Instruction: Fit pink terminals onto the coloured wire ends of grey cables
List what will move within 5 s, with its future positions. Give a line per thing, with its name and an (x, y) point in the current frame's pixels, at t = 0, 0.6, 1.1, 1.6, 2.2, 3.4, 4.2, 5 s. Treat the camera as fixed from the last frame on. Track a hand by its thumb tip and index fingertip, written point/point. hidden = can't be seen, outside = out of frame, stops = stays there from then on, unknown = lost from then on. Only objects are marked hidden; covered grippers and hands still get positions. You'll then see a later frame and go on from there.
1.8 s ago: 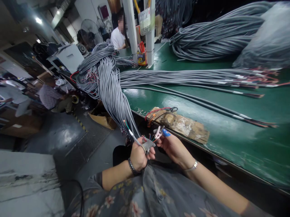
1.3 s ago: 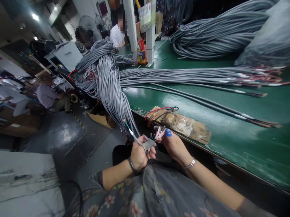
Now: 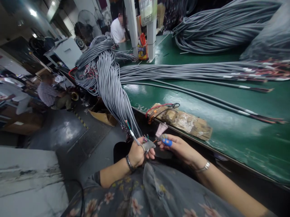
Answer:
grey cables with coloured wire ends: (140, 145) (142, 141) (142, 141) (139, 144) (143, 146) (142, 144) (157, 162) (154, 157)
left hand: (155, 141)/(152, 146) (156, 136)/(153, 141) (156, 136)/(154, 141) (152, 137)/(149, 142) (163, 145)/(155, 148) (157, 140)/(154, 145) (159, 162)/(159, 164) (164, 161)/(160, 160)
right hand: (163, 140)/(159, 141) (166, 125)/(158, 129) (166, 125)/(159, 128) (166, 132)/(159, 137) (154, 139)/(156, 144) (169, 126)/(161, 133) (163, 166)/(163, 161) (157, 156)/(158, 155)

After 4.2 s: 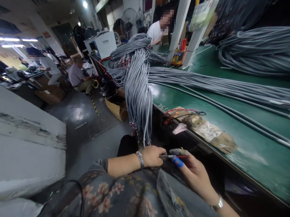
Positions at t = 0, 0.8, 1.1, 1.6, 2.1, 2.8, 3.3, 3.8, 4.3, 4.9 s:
grey cables with coloured wire ends: (164, 157) (164, 149) (165, 150) (160, 146) (161, 148) (159, 144) (160, 142) (160, 139) stops
left hand: (163, 160)/(163, 161) (175, 154)/(168, 155) (179, 157)/(169, 156) (168, 142)/(163, 146) (173, 150)/(164, 153) (171, 144)/(162, 150) (169, 141)/(162, 146) (169, 137)/(161, 142) (166, 137)/(159, 142) (168, 138)/(160, 142)
right hand: (172, 158)/(172, 156) (170, 148)/(169, 149) (168, 147)/(171, 150) (169, 145)/(171, 151) (167, 143)/(169, 149) (167, 141)/(167, 144) (168, 138)/(167, 141) (168, 134)/(167, 139) (174, 136)/(167, 139) (166, 134)/(166, 139)

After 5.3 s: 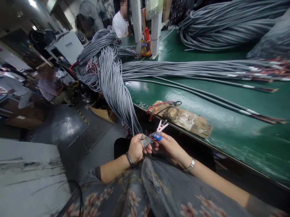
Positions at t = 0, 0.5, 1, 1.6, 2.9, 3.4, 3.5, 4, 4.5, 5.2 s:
left hand: (153, 137)/(148, 143) (152, 137)/(148, 142) (150, 134)/(147, 139) (157, 138)/(152, 140) (156, 135)/(151, 139) (156, 135)/(152, 139) (156, 135)/(152, 139) (155, 137)/(151, 141) (156, 136)/(152, 138) (154, 137)/(149, 140)
right hand: (153, 135)/(152, 138) (152, 138)/(155, 140) (152, 139)/(156, 142) (166, 121)/(155, 125) (164, 121)/(159, 128) (167, 120)/(156, 126) (166, 120)/(156, 124) (166, 120)/(159, 126) (168, 122)/(156, 127) (166, 120)/(158, 124)

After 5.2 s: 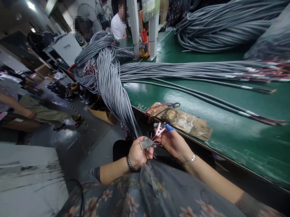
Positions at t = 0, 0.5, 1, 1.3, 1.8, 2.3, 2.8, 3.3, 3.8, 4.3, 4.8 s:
left hand: (153, 141)/(148, 143) (151, 139)/(148, 141) (153, 137)/(149, 139) (152, 138)/(148, 141) (154, 136)/(150, 140) (154, 141)/(149, 145) (164, 152)/(157, 155) (163, 149)/(157, 152) (155, 142)/(152, 147) (157, 140)/(154, 144) (160, 140)/(155, 144)
right hand: (165, 122)/(157, 127) (167, 126)/(157, 130) (163, 125)/(156, 129) (166, 126)/(161, 133) (168, 125)/(156, 128) (167, 129)/(156, 134) (155, 146)/(156, 147) (154, 144)/(157, 145) (164, 130)/(160, 135) (167, 124)/(155, 132) (166, 123)/(157, 130)

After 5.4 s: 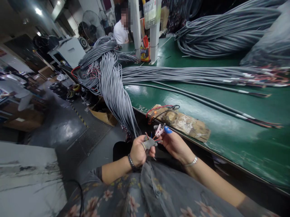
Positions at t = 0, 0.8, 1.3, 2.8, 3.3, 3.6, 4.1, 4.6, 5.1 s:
left hand: (155, 139)/(152, 143) (159, 144)/(154, 149) (158, 142)/(154, 146) (157, 140)/(154, 145) (160, 140)/(157, 145) (161, 140)/(157, 145) (159, 142)/(156, 147) (159, 139)/(157, 145) (160, 139)/(156, 144)
right hand: (164, 126)/(158, 131) (158, 138)/(156, 142) (159, 143)/(157, 142) (169, 126)/(159, 132) (165, 124)/(155, 129) (165, 125)/(157, 130) (162, 128)/(158, 132) stops

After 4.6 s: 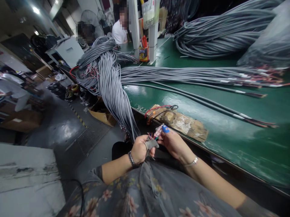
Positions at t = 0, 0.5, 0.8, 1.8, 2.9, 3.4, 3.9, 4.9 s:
right hand: (162, 126)/(158, 131) (163, 128)/(158, 130) (164, 127)/(156, 129) (163, 128)/(159, 130) (162, 127)/(158, 130) (163, 127)/(159, 129) (161, 128)/(157, 130) (165, 125)/(156, 126)

